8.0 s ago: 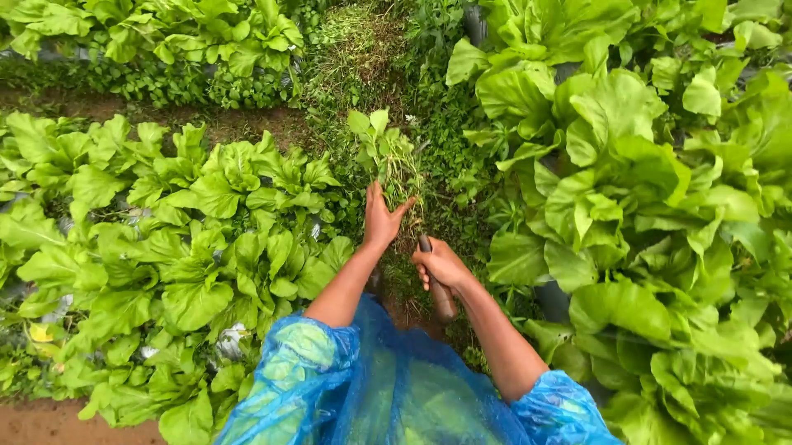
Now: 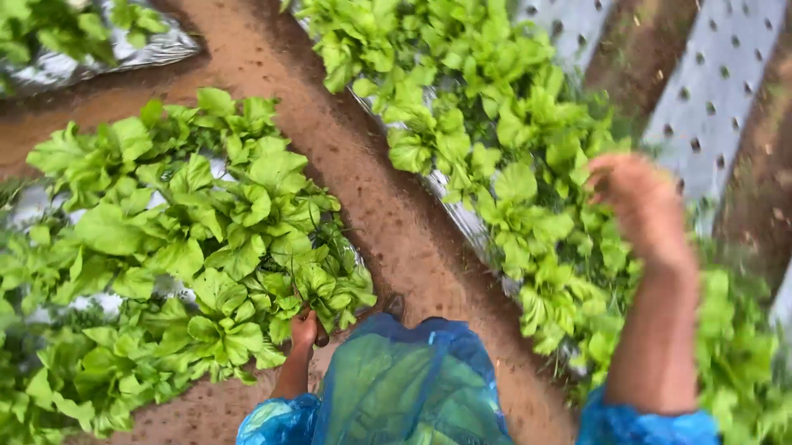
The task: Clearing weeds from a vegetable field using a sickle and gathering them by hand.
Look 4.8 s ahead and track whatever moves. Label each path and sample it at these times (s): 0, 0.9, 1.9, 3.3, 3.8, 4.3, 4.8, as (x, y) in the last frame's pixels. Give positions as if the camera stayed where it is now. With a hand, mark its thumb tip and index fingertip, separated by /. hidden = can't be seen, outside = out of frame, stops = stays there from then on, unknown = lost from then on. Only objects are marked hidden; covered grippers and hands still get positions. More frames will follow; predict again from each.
sickle with wooden handle: (303, 304) (358, 246) (225, 93) outside outside outside outside
left hand: (314, 310)/(312, 315) (361, 245)/(360, 254) (232, 90)/(236, 106) outside outside outside outside
right hand: (611, 172)/(593, 172) (498, 130)/(499, 137) (370, 16)/(377, 16) outside outside outside outside

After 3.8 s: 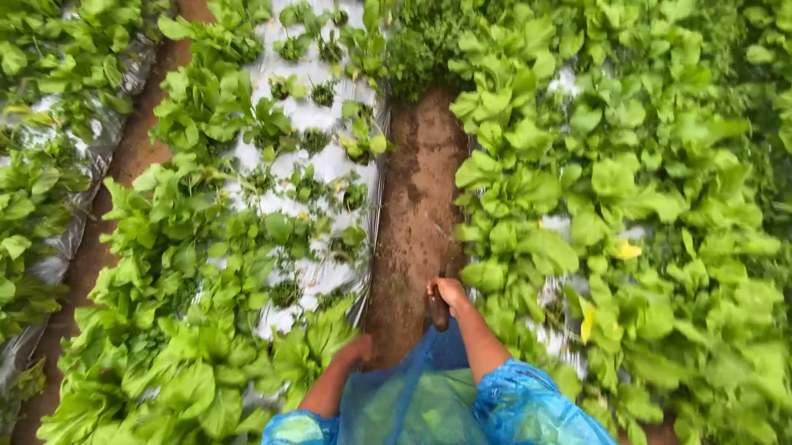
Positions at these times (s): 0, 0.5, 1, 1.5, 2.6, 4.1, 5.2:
sickle with wooden handle: (441, 287) (454, 188) (437, 101) (445, 83) (423, 102) (404, 111) (417, 115)
bunch of long leafy weed stems: hidden hidden hidden hidden (399, 60) (399, 60) (425, 73)
left hand: (389, 348)/(377, 356) (406, 259)/(398, 260) (383, 143)/(386, 150) (391, 139)/(392, 140) (411, 102)/(412, 101) (396, 99)/(401, 95) (409, 92)/(411, 81)
right hand: (429, 280)/(426, 286) (443, 189)/(440, 195) (431, 98)/(424, 102) (441, 77)/(437, 82) (423, 98)/(418, 110) (401, 108)/(397, 115) (415, 111)/(412, 118)

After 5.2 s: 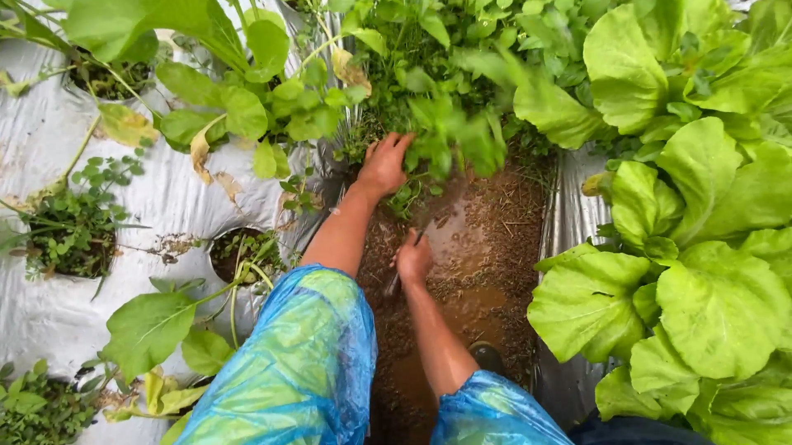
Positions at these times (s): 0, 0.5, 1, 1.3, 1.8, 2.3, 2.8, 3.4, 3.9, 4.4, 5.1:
sickle with wooden handle: (418, 237) (459, 248) (418, 212) (386, 231) (380, 241) (381, 254) (389, 234) (393, 224) (384, 229) (379, 224) (394, 223)
bunch of long leafy weed stems: (448, 130) (429, 239) (382, 219) (380, 208) (384, 218) (385, 222) (370, 233) (343, 272) stops
left hand: (400, 173)/(406, 141) (406, 181)/(396, 149) (371, 191)/(358, 163) (366, 202)/(361, 181) (372, 190)/(365, 185) (383, 219)/(380, 225) (371, 233)/(358, 221) (339, 192)/(345, 163) stops
right hand: (413, 230)/(403, 243) (448, 240)/(447, 247) (410, 221)/(407, 236) (380, 237)/(379, 229) (380, 235)/(374, 241) (378, 253)/(374, 259) (386, 228)/(378, 249) (385, 237)/(374, 255) (371, 241)/(362, 263) (370, 237)/(359, 256) (385, 234)/(380, 250)

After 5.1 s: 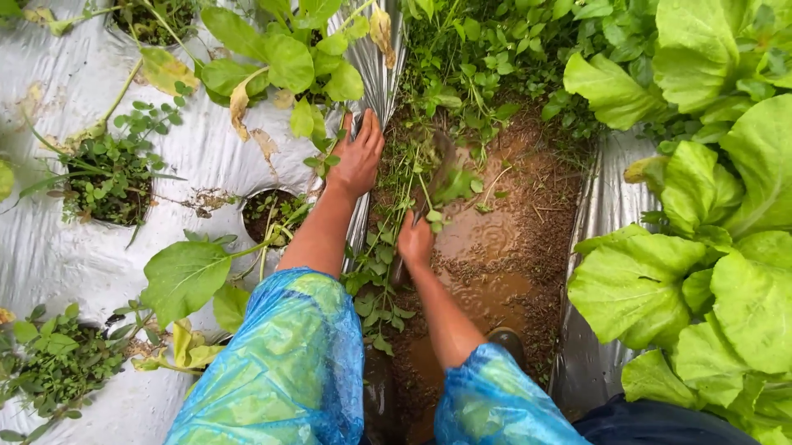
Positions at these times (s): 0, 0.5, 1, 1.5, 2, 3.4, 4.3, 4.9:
sickle with wooden handle: (422, 200) (429, 195) (422, 197) (407, 212) (409, 211) (409, 220) (427, 192) (429, 174)
right hand: (412, 210)/(405, 227) (417, 208)/(410, 225) (409, 209)/(399, 226) (393, 218)/(381, 240) (400, 221)/(393, 241) (399, 234)/(391, 252) (417, 200)/(406, 219) (414, 183)/(404, 203)

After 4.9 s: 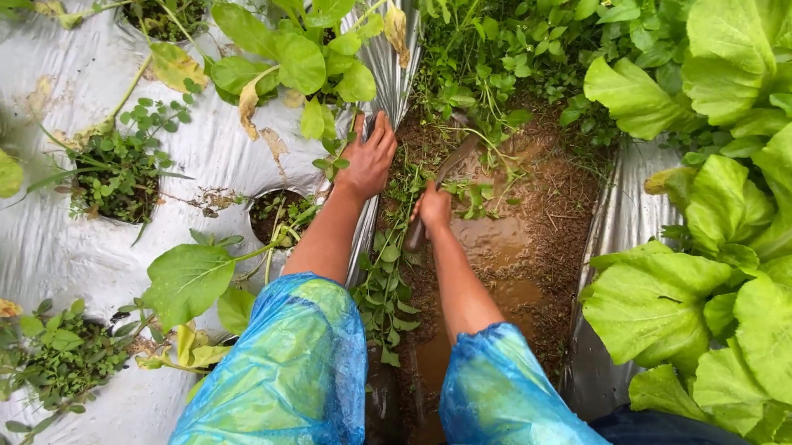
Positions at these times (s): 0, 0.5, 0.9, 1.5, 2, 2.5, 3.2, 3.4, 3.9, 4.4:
sickle with wooden handle: (439, 179) (424, 203) (434, 202) (464, 198) (423, 211) (430, 204) (430, 217) (444, 201) (437, 215) (478, 263)
bunch of long leafy weed stems: (391, 247) (391, 247) (391, 247) (414, 226) (401, 232) (393, 242) (405, 250) stops
left hand: (380, 163)/(389, 136) (379, 162)/(391, 138) (389, 161)/(396, 136) (425, 182)/(419, 173) (403, 159)/(401, 161) (403, 162)/(401, 162) (446, 179)/(435, 190) (441, 169)/(452, 157) (385, 180)/(383, 179) (373, 283)/(377, 274)
right hand: (424, 188)/(413, 208) (415, 212)/(405, 230) (421, 218)/(412, 238) (445, 216)/(434, 233) (422, 214)/(408, 233) (424, 208)/(410, 230) (415, 220)/(395, 246) (430, 211)/(413, 228) (421, 223)/(409, 241) (465, 287)/(492, 277)

